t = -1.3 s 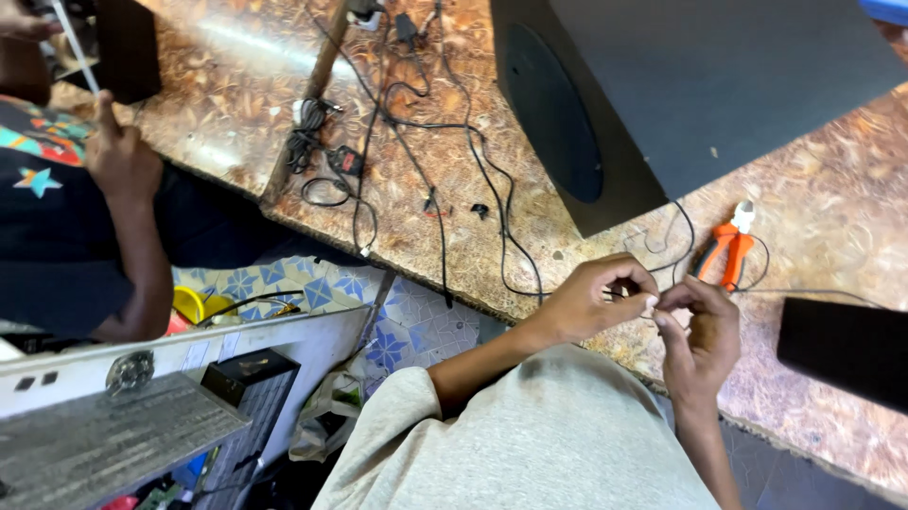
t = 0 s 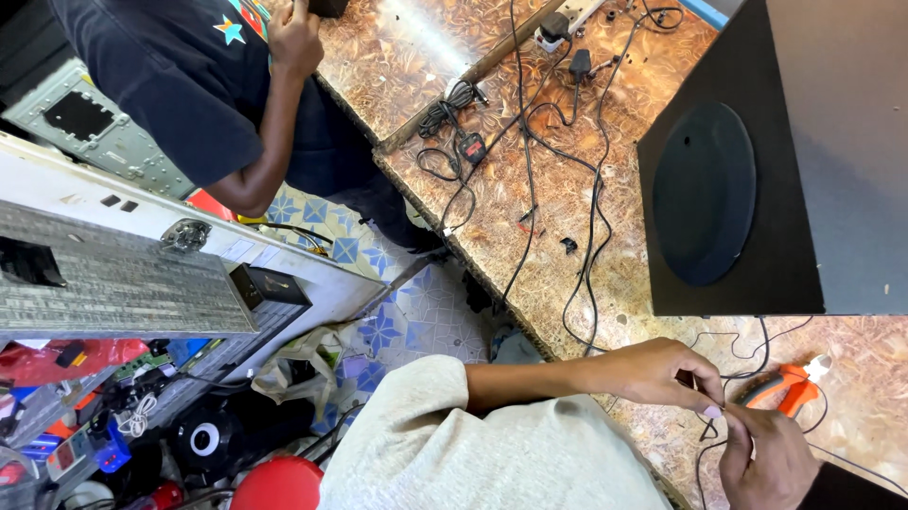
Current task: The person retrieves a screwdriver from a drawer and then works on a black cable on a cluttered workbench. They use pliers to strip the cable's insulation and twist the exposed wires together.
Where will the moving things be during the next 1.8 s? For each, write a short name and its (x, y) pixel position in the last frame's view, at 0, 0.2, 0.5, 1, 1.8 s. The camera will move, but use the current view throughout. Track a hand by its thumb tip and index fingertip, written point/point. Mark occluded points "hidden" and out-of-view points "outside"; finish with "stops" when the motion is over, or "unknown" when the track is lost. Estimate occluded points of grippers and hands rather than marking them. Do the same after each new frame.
left hand: (714, 416)/(718, 410) (714, 420)/(716, 416) (708, 405)/(712, 406) (704, 415)/(699, 415) (700, 421)/(692, 423)
right hand: (732, 416)/(733, 405) (735, 417)/(733, 416) (733, 405)/(727, 410) (714, 420)/(716, 403) (713, 428)/(713, 418)

